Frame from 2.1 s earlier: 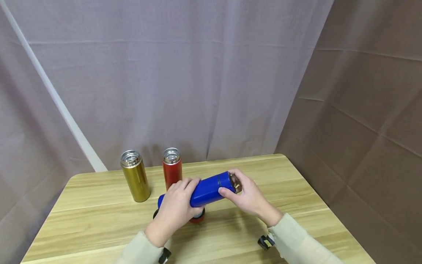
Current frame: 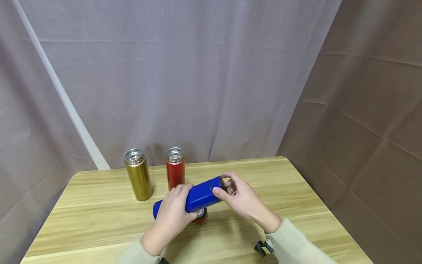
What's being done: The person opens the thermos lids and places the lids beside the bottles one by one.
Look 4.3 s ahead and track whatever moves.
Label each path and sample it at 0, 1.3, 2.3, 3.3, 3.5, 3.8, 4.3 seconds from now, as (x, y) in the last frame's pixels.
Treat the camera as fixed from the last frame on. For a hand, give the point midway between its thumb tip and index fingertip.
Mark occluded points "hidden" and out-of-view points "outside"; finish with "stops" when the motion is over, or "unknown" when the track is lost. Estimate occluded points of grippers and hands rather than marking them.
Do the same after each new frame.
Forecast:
right hand: (224, 182) (222, 192) (223, 188) (219, 191) (219, 187) (222, 191) (220, 194)

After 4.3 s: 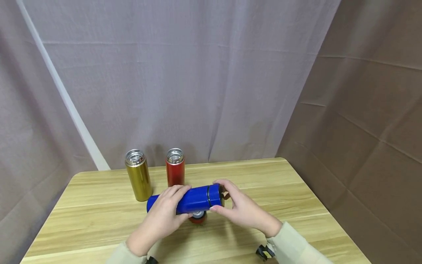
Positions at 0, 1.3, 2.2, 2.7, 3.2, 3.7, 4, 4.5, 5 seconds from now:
blue thermos lid: (216, 196) (215, 197) (215, 197) (213, 197) (214, 199) (213, 198) (214, 198) (213, 199) (213, 204)
right hand: (220, 194) (219, 195) (220, 192) (219, 194) (221, 194) (219, 192) (221, 192) (218, 195) (216, 202)

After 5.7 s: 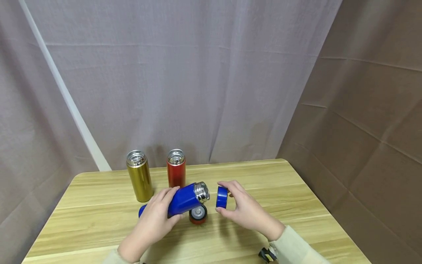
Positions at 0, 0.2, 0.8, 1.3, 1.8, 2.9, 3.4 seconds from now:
blue thermos bottle: (173, 203) (176, 203) (193, 192) (210, 180) (210, 177) (208, 174) (208, 174)
blue thermos lid: (222, 197) (223, 199) (224, 206) stops
left hand: (190, 200) (190, 200) (205, 189) (218, 177) (217, 174) stops
right hand: (224, 195) (225, 196) (227, 205) (230, 207) (232, 202) (231, 209) (231, 207)

